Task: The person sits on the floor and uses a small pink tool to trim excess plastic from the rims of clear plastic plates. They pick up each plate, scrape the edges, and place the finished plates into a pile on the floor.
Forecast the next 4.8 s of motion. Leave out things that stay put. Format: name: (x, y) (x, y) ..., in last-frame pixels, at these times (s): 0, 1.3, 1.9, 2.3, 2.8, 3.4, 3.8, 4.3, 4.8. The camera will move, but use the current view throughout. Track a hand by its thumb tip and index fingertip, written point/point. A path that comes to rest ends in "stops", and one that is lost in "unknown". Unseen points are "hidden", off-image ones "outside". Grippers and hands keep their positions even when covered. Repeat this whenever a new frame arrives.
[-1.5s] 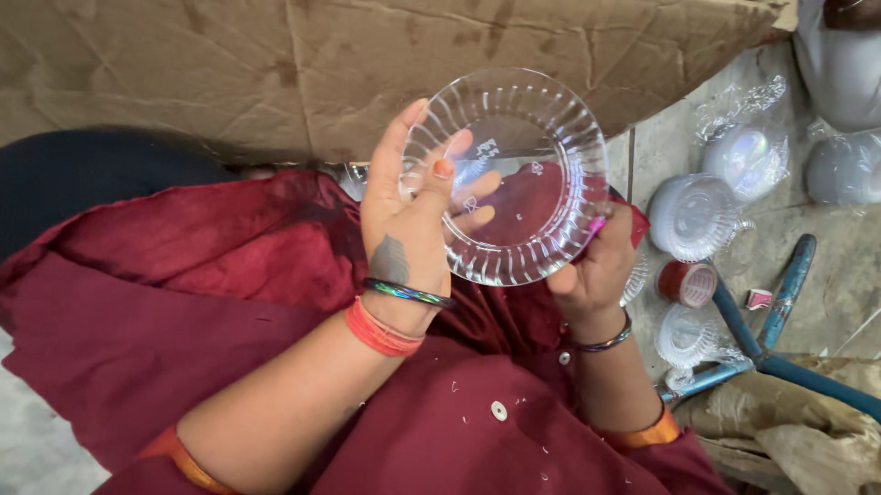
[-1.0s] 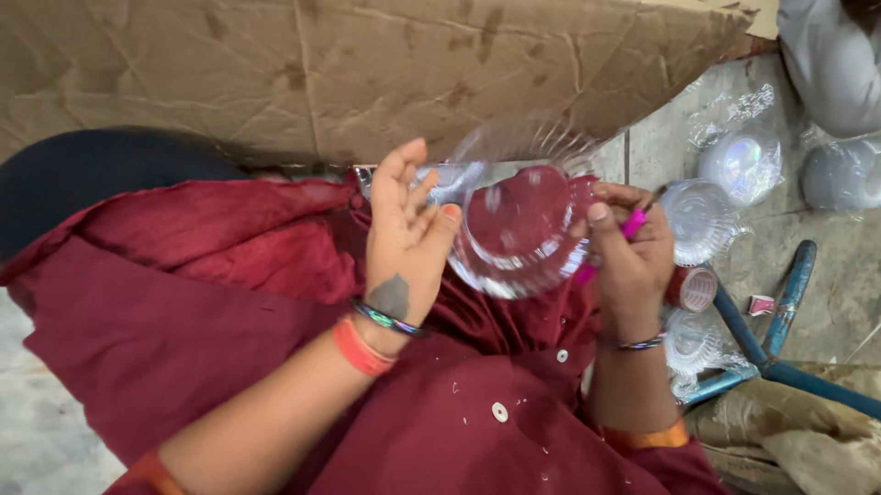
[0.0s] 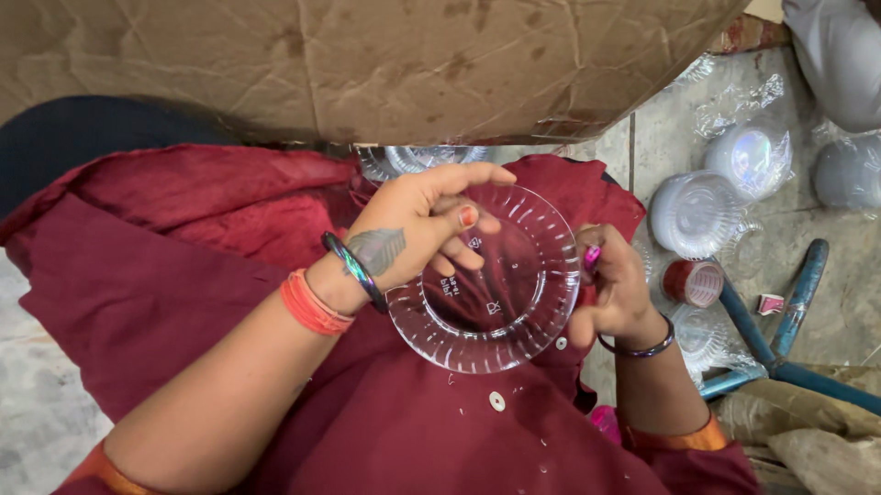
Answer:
pink trimming knife: (591, 256) (573, 272) (589, 247) (589, 247) (560, 261) (674, 274) (754, 275) (680, 353) (631, 316)
clear plastic plate: (483, 278) (479, 247) (494, 244) (497, 225) (493, 186) (574, 260) (672, 222) (672, 291) (617, 275)
left hand: (471, 211)/(501, 177) (460, 183)/(479, 145) (462, 184)/(474, 146) (453, 178)/(452, 134) (432, 173)/(413, 133) (514, 240)/(531, 189) (517, 268)/(525, 226) (403, 178)/(362, 135) (376, 160)/(375, 163)
right hand: (586, 331)/(574, 256) (538, 306)/(558, 255) (552, 310)/(575, 243) (556, 300)/(575, 243) (545, 262)/(552, 243) (645, 242)/(657, 219) (731, 244)/(759, 233) (689, 328)/(707, 326) (621, 294)/(630, 300)

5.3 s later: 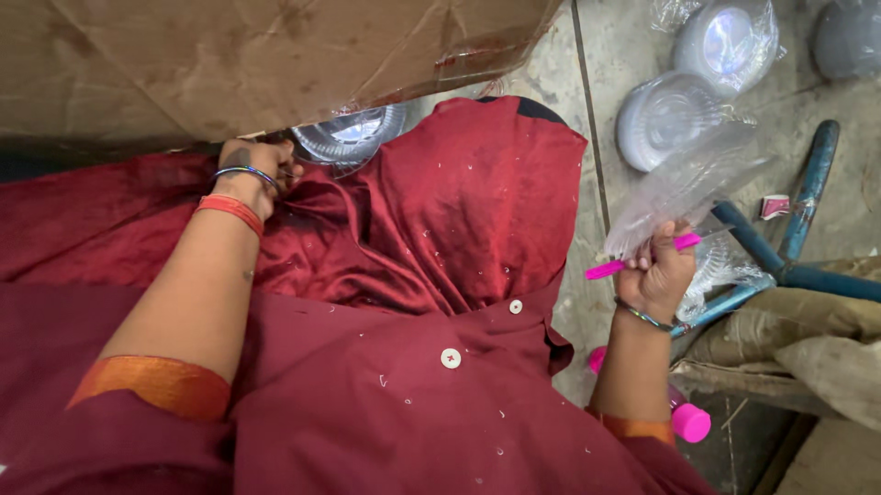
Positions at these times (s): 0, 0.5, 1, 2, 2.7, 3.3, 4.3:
pink trimming knife: (650, 254) (583, 270) (607, 251) (513, 247) (460, 300) (491, 349) (474, 325)
clear plastic plate: (681, 186) (699, 217) (597, 212) hidden hidden hidden hidden
clear plastic plate: hidden (344, 130) (392, 233) (357, 293) (371, 377) (371, 388) (375, 387)
left hand: (290, 143)/(291, 150) (303, 152)/(311, 152) (346, 221)/(332, 166) (333, 235)/(338, 201) (395, 301)/(415, 305) (394, 325)/(419, 322) (403, 320)/(418, 327)
right hand: (672, 227)/(672, 225) (678, 226)/(656, 217) (593, 231)/(605, 236) (539, 277)/(515, 223) (458, 297)/(466, 305) (492, 358)/(506, 342) (480, 335)/(487, 324)

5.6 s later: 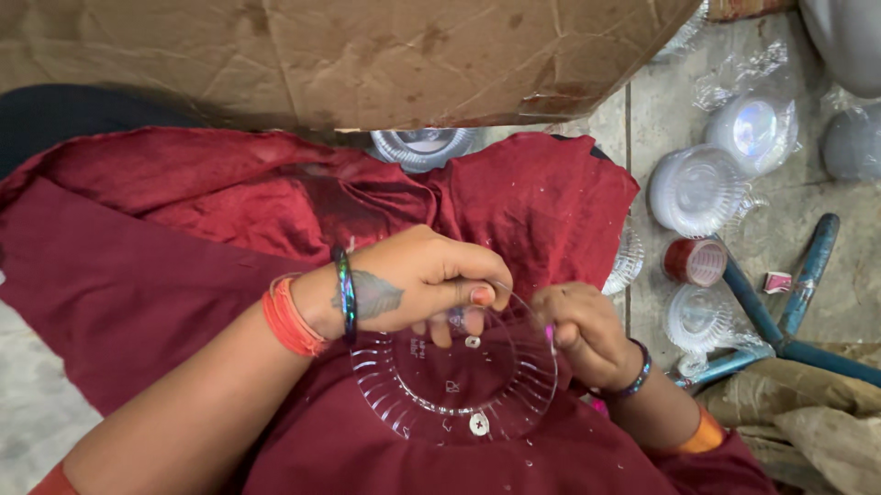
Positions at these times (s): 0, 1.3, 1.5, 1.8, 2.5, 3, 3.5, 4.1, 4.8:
pink trimming knife: (549, 333) (537, 327) (550, 326) (533, 346) (534, 370) (577, 331) (623, 291) (598, 304) (650, 346)
clear plastic plate: (454, 355) (437, 347) (427, 343) (433, 349) (419, 343) (405, 345) (507, 245) (568, 250) (672, 290)
large brown cardboard box: (344, 60) (344, 60) (344, 60) (344, 60) (344, 60) (344, 60) (344, 60) (344, 60) (322, 28)
left hand: (490, 295)/(495, 308) (452, 274)/(463, 282) (444, 269)/(455, 278) (445, 275)/(455, 282) (418, 263)/(429, 271) (381, 260)/(397, 266) (441, 260)/(419, 180) (481, 257)/(519, 225) (392, 18)/(393, 25)
right hand: (565, 338)/(557, 340) (546, 332)/(540, 336) (534, 385)/(533, 377) (543, 353)/(533, 353) (541, 365)/(519, 359) (526, 389)/(506, 379) (582, 271)/(601, 230) (559, 276)/(598, 245) (664, 308)/(667, 315)

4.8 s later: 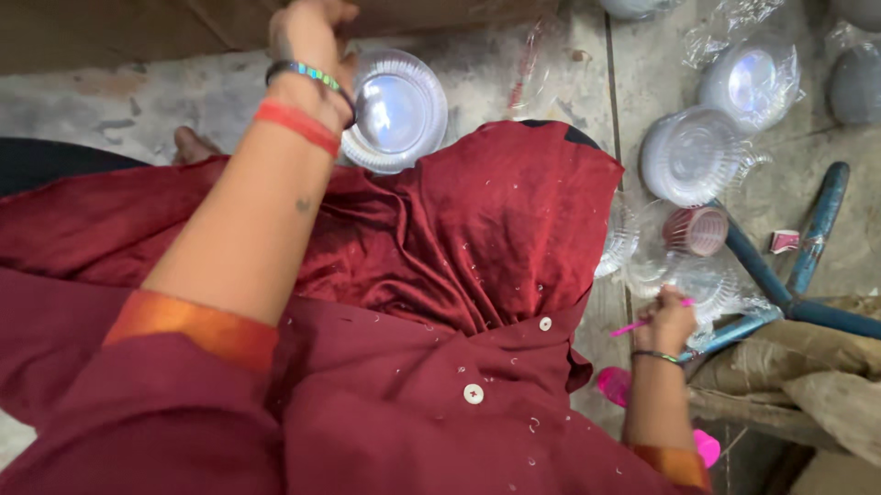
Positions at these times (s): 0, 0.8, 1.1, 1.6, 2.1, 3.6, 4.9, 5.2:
pink trimming knife: (655, 318) (645, 282) (645, 280) (652, 270) (670, 259) (551, 339) (596, 355) (598, 352)
clear plastic plate: (674, 258) (614, 238) (622, 226) (634, 226) (633, 234) hidden hidden hidden
small stack of clear plastic plates: (615, 237) (615, 237) (615, 237) (626, 230) (645, 210) (542, 252) (551, 269) (550, 269)
large brown cardboard box: (275, 21) (277, 31) (297, 67) stops
left hand: (340, 5)/(343, 12) (346, 40)/(337, 41) (439, 147)/(410, 86) (557, 186)/(546, 115) (635, 162)/(635, 120) (542, 258)/(513, 150) (581, 328)/(554, 172) (578, 328)/(553, 172)
right hand: (668, 278)/(671, 285) (630, 255)/(640, 258) (645, 246)/(652, 249) (650, 230)/(650, 237) (658, 235)/(678, 241) (520, 353)/(537, 285) (548, 351)/(557, 297) (550, 351)/(559, 299)

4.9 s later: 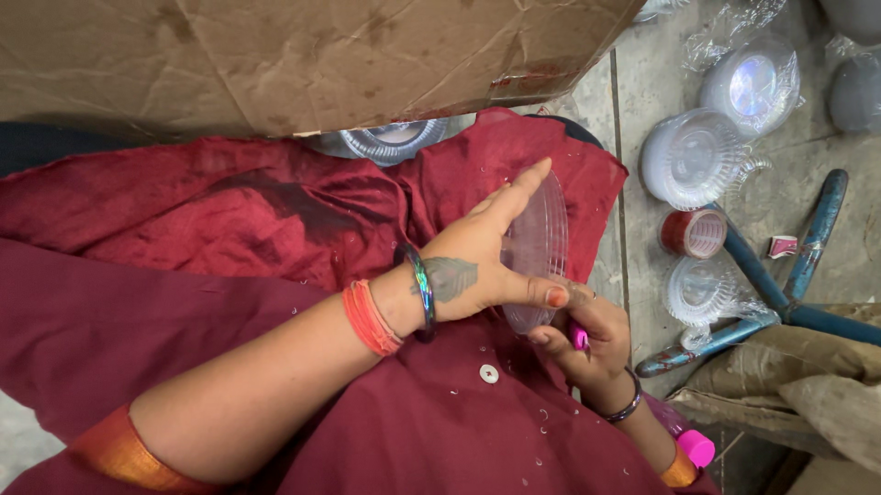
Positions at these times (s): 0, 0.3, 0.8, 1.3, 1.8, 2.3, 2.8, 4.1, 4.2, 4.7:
pink trimming knife: (580, 337) (582, 336) (560, 344) (655, 296) (591, 295) (663, 274) (653, 296) (614, 309) (610, 311) (568, 313)
small stack of clear plastic plates: (535, 247) (535, 249) (535, 243) (662, 243) (609, 241) (608, 252) stops
clear plastic plate: hidden hidden hidden hidden (396, 103) (386, 103) (390, 115) (486, 291) (483, 275) (447, 253)
large brown cardboard box: (303, 65) (303, 65) (303, 65) (293, 47) (290, 29) (289, 21) (297, 61) stops
left hand: (563, 306)/(542, 156) (560, 306)/(542, 157) (568, 290)/(541, 151) (387, 79)/(383, 75) (376, 73)/(350, 57) (322, 68)/(321, 71) (355, 129)/(331, 123) (438, 241)/(464, 179) (425, 227)/(445, 166) (381, 211)/(387, 160)
right hand: (534, 333)/(544, 281) (536, 334)/(546, 284) (520, 325)/(548, 306) (653, 278)/(663, 270) (591, 286)/(598, 261) (657, 241)/(678, 225) (646, 252)/(665, 232) (576, 261)/(585, 221) (568, 267)/(585, 220) (531, 280)/(551, 223)

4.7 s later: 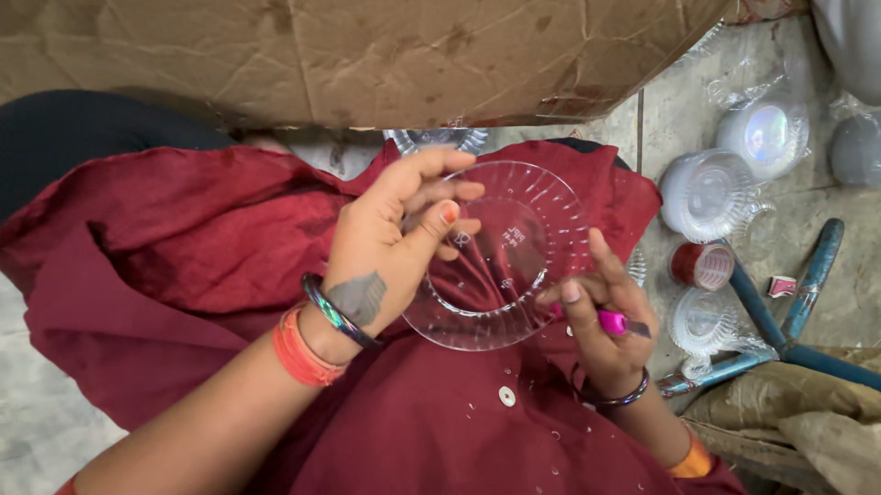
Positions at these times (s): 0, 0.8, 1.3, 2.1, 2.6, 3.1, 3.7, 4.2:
pink trimming knife: (610, 322) (640, 294) (624, 281) (592, 288) (593, 271) (590, 269) (591, 253) (648, 273)
clear plastic plate: (493, 256) (501, 306) (495, 274) (495, 266) (510, 247) (518, 216) (503, 204) (566, 208)
left hand: (449, 206)/(459, 158) (508, 239)/(549, 206) (480, 198)/(511, 166) (471, 182)/(498, 152) (474, 170)/(497, 138) (466, 145)/(476, 108) (442, 155)/(438, 120) (489, 203)/(474, 167)
right hand: (574, 288)/(598, 235) (608, 264)/(607, 243) (622, 300)/(605, 280) (558, 361)/(565, 270) (544, 338)/(573, 260) (556, 295)/(567, 249) (558, 294)/(575, 222) (636, 255)/(641, 239)

